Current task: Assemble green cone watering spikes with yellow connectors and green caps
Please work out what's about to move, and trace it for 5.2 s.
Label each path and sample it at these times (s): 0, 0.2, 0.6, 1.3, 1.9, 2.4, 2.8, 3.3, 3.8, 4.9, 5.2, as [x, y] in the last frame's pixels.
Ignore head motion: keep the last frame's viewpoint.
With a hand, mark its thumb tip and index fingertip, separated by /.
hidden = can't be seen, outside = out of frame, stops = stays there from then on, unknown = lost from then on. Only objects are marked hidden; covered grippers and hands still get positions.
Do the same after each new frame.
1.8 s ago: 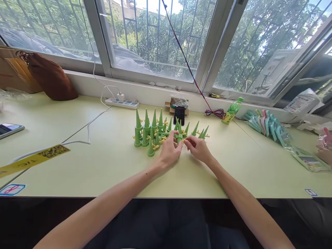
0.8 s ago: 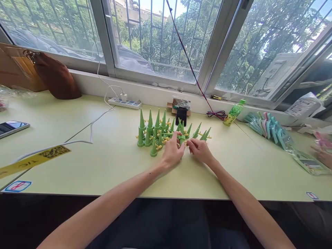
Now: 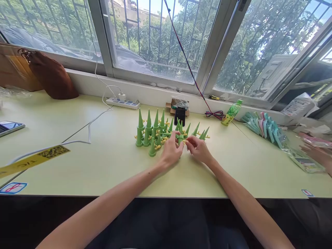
green cone spike: [181, 138] [181, 139] [181, 139] [182, 139] [182, 140] [182, 139] [182, 139] [181, 138] [175, 141] [173, 132] [173, 132]
left hand: [184, 142]/[181, 135] [185, 143]/[182, 136] [184, 143]/[181, 135] [184, 144]/[181, 136] [185, 144]/[181, 136] [185, 143]/[181, 135] [185, 144]/[181, 136] [185, 142]/[179, 136] [183, 136]/[176, 138] [193, 163]/[191, 169] [193, 165]/[192, 171]
right hand: [186, 142]/[186, 144] [187, 140]/[189, 148] [185, 142]/[186, 143] [186, 141]/[188, 148] [186, 142]/[188, 148] [185, 142]/[185, 145] [186, 142]/[188, 147] [187, 140]/[187, 144] [184, 146]/[182, 144] [189, 137]/[189, 138] [189, 136]/[188, 137]

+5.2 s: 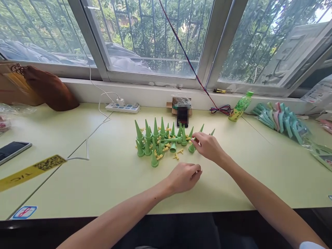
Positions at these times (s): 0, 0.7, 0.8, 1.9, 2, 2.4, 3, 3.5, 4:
green cone spike with yellow valve: [173, 140] hidden hidden [167, 144] stops
yellow valve connector: hidden hidden hidden [173, 150] [177, 144] [183, 138] [183, 138] hidden hidden
left hand: [199, 172]/[198, 178] [198, 173]/[196, 178] [198, 173]/[197, 178] [199, 176]/[195, 183] [199, 175]/[195, 182] [184, 157]/[184, 150] [182, 157]/[183, 153] [181, 154]/[181, 151] [184, 156]/[184, 155]
right hand: [193, 140]/[192, 141] [169, 150]/[165, 142] [170, 151]/[164, 143] [176, 151]/[173, 150] [179, 146]/[176, 147] [191, 138]/[187, 138] [191, 139]/[187, 137] [194, 132]/[188, 130] [181, 119]/[184, 128]

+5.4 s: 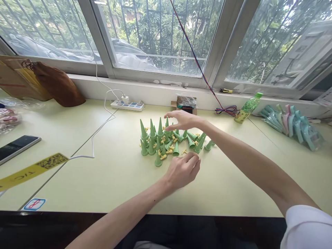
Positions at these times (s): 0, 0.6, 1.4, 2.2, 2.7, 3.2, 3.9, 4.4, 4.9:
green cone spike: [152, 128] [152, 128] [144, 125] [147, 130] stops
left hand: [197, 161]/[198, 164] [154, 134]/[149, 122] [154, 128]/[152, 129] [153, 126]/[152, 125] [142, 127]/[141, 126] [149, 134]/[148, 134] [151, 137]/[154, 136] [132, 112]/[130, 114] [144, 123]/[155, 125]
right hand: [166, 131]/[164, 119] [163, 129]/[164, 130] [169, 125]/[175, 129] [166, 124]/[167, 125] [166, 121]/[167, 116] [169, 121]/[169, 118] [167, 124]/[168, 121] [172, 113]/[171, 107] [165, 144]/[163, 146]

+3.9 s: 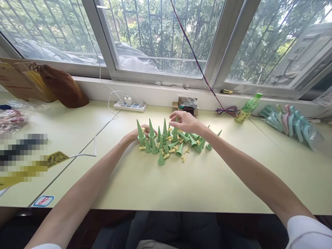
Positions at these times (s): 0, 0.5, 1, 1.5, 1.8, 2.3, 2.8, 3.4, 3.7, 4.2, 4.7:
green cone spike: [147, 146] [147, 146] hidden hidden hidden [146, 149] [147, 149] [148, 147] [146, 149] [147, 149] [148, 159]
left hand: [153, 137]/[156, 136] [135, 112]/[133, 114] [148, 122]/[158, 124] [146, 146]/[153, 148] [157, 153]/[159, 151] [151, 147]/[147, 150] [151, 152]/[148, 151] [156, 144]/[153, 144] [154, 146]/[152, 147] [154, 147]/[151, 149] [151, 145]/[147, 144]
right hand: [169, 123]/[170, 120] [174, 113]/[174, 107] [168, 143]/[165, 144] [170, 138]/[170, 144] [173, 134]/[172, 138] [168, 140]/[167, 144] [168, 144]/[166, 148] [180, 116]/[182, 113] [172, 125]/[173, 122] [176, 118]/[178, 121] [176, 116]/[177, 120]

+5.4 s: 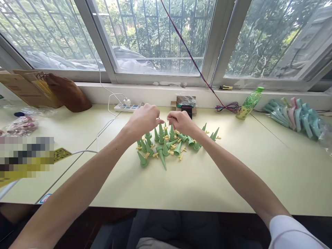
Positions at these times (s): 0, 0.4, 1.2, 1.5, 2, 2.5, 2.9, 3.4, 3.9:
left hand: [162, 123]/[157, 121] [158, 125]/[155, 129] [153, 124]/[151, 127] [155, 123]/[152, 126] [155, 121]/[152, 122] [168, 135]/[162, 137] [166, 141]/[163, 146] [167, 143]/[163, 148] [160, 133]/[158, 138]
right hand: [170, 118]/[170, 125] [173, 119]/[173, 125] [166, 115]/[164, 119] [173, 118]/[172, 117] [173, 124]/[174, 129] [173, 121]/[173, 123] [174, 143]/[179, 148] [176, 152]/[177, 151] [181, 149]/[179, 148]

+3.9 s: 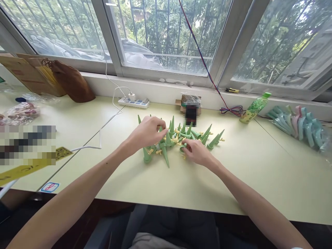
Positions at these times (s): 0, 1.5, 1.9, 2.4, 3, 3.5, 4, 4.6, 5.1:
left hand: [166, 129]/[163, 135] [184, 160]/[187, 163] [187, 162]/[185, 158] [186, 159]/[186, 149] [188, 163]/[189, 158] [187, 161]/[189, 158] [188, 162]/[189, 163] stops
right hand: [184, 148]/[181, 147] [193, 152]/[190, 148] [188, 150]/[185, 148] [189, 152]/[187, 151] [200, 148]/[197, 152] [203, 141]/[202, 134] [199, 147]/[197, 149] [206, 140]/[203, 140] [211, 136]/[213, 141]

